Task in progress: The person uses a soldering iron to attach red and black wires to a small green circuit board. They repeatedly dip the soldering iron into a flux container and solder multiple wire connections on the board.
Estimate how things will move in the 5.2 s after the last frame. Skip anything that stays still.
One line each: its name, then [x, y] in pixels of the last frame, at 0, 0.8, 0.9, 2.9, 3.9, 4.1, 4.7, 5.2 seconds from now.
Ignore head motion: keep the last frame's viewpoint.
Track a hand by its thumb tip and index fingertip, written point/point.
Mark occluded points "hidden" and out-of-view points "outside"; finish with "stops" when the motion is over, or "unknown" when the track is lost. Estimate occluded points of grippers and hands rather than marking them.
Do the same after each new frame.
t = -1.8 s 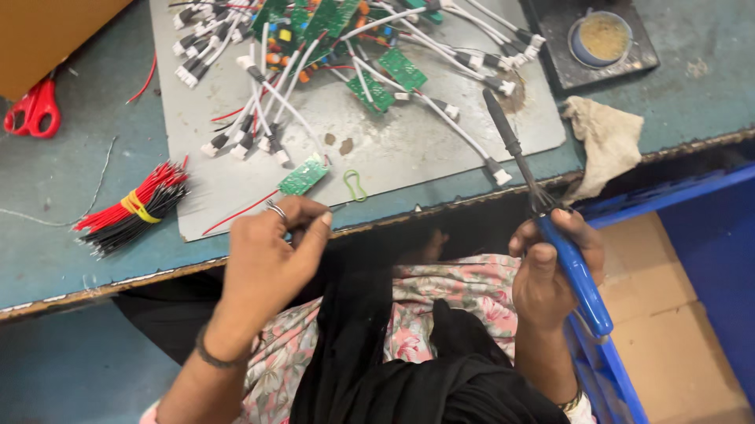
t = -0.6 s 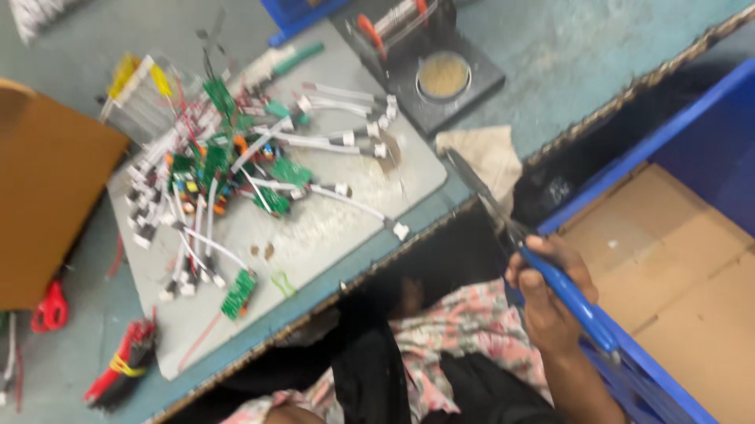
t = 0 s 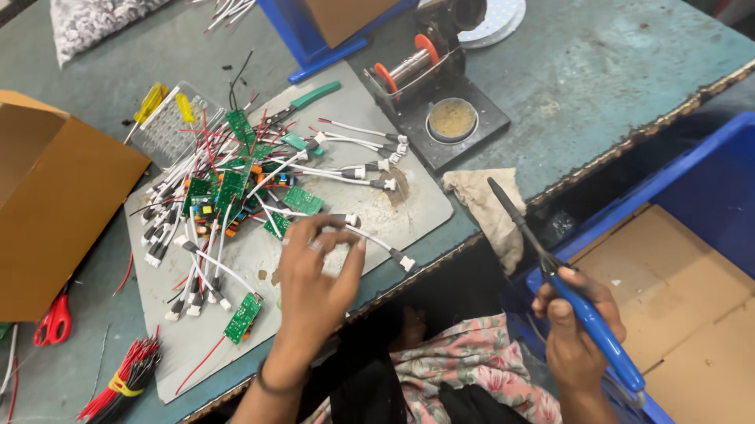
blue-handled soldering iron: [557, 278] [576, 302] [577, 304] [581, 287] [502, 232] [508, 226] [526, 221] [449, 234]
short black wire: hidden hidden hidden hidden [280, 313] [262, 324] [267, 345] [243, 375]
left hand: [357, 248]/[350, 241] [434, 143]/[430, 138] [437, 144]/[432, 139] unknown
right hand: [558, 306]/[569, 277] [579, 323]/[585, 299] [582, 327]/[590, 304] [593, 315]/[602, 281] [502, 219]/[503, 219] [511, 212]/[513, 213] [543, 201]/[528, 214] [461, 218]/[444, 234]

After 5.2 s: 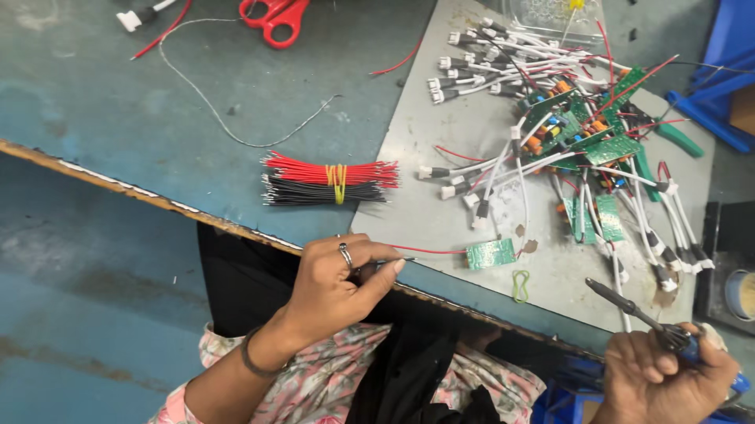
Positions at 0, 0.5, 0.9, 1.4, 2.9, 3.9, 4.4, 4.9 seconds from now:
blue-handled soldering iron: [675, 338] [654, 341] [648, 343] [719, 360] [615, 327] stops
short black wire: [395, 261] [434, 275] hidden hidden hidden hidden hidden hidden
left hand: [397, 264]/[395, 258] [436, 278]/[429, 272] [450, 274]/[448, 264] [449, 274]/[448, 268] [446, 273]/[444, 267] stops
right hand: [708, 345]/[684, 342] [684, 349]/[664, 351] [684, 352]/[666, 350] outside/[746, 372] [624, 319]/[612, 316] [626, 317]/[616, 315] [615, 315]/[608, 309] [613, 314]/[608, 306]

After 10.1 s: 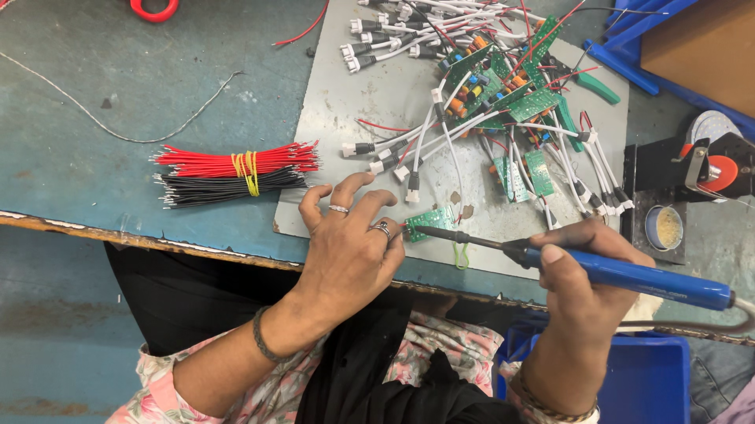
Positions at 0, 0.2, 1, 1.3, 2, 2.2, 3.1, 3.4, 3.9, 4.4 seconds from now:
blue-handled soldering iron: [557, 259] [557, 259] [554, 257] [553, 256] [563, 259] [568, 261] [575, 261] [578, 267] [464, 222] [426, 209]
small green circuit board with leads: [429, 224] [429, 224] [429, 224] [429, 224] [429, 224] [429, 224] [417, 211] [461, 205] [399, 230] [380, 235]
short black wire: hidden hidden hidden hidden hidden hidden [350, 227] [428, 258] hidden hidden
left hand: [396, 237]/[388, 235] [395, 238]/[391, 233] [395, 237]/[389, 233] [395, 236]/[388, 232] [394, 233]/[387, 232] [393, 232]/[386, 231] [440, 191]/[446, 188] [470, 186]/[461, 178] [378, 228]/[380, 232] [355, 223]/[354, 218]
right hand: [552, 249]/[544, 243] [550, 247]/[544, 243] [550, 245]/[542, 244] [550, 245]/[542, 244] [560, 248]/[550, 246] [567, 252]/[557, 247] [590, 290]/[585, 255] [575, 302]/[581, 266] [394, 252]/[452, 237] [377, 256]/[413, 223]

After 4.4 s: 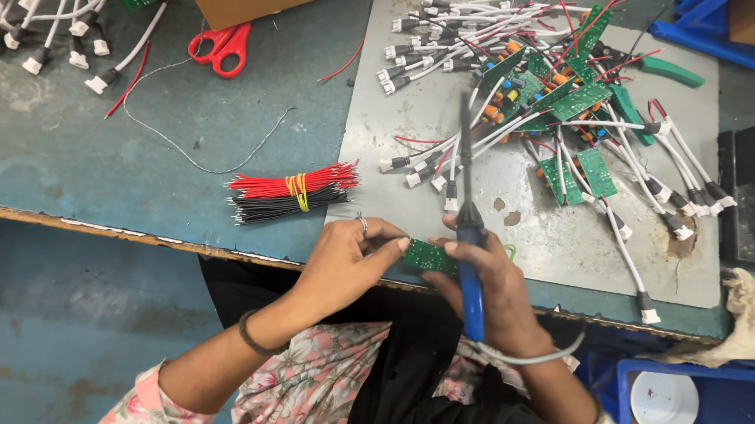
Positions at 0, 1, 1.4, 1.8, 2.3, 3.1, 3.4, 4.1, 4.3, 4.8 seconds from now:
blue-handled soldering iron: [470, 230] [450, 233] [450, 236] [496, 253] [571, 296] [538, 276] [542, 276] [540, 275] [546, 277] [577, 284]
left hand: [402, 245]/[404, 240] [400, 260]/[396, 253] [399, 262]/[394, 256] [396, 262]/[393, 255] stops
right hand: [426, 276]/[451, 243] [440, 287]/[440, 246] [444, 290]/[442, 248] [480, 281]/[491, 249] [575, 286]/[570, 282] [519, 262]/[519, 258] [525, 261]/[525, 261] [518, 259]/[519, 257] [529, 263]/[530, 265] [591, 270]/[584, 266]

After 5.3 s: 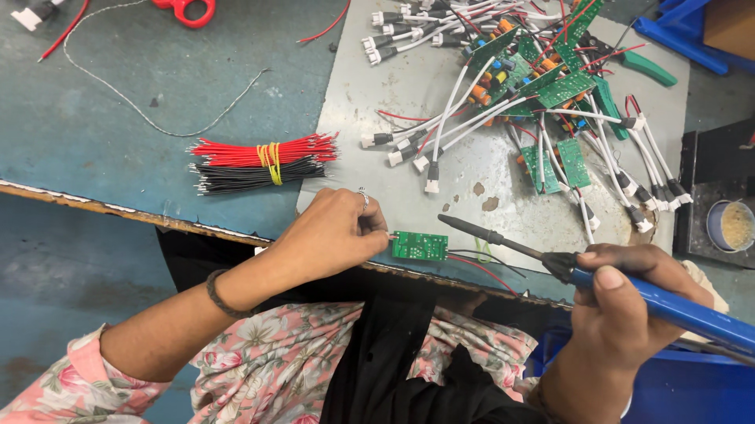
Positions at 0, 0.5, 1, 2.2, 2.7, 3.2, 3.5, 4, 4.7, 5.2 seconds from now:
blue-handled soldering iron: [587, 278] [602, 248] [585, 238] hidden hidden [577, 215] [583, 241] [601, 253] [613, 299] [687, 355]
small green circuit board with leads: [420, 246] [426, 244] [425, 241] outside outside outside outside outside outside hidden
short black wire: [484, 258] [489, 259] [485, 256] [148, 110] hidden hidden hidden hidden hidden hidden
left hand: [381, 237]/[376, 234] [383, 238]/[379, 233] [385, 239]/[382, 234] outside/[4, 168] outside unknown
right hand: [612, 275]/[648, 267] [618, 272]/[621, 245] [567, 255]/[594, 236] unknown

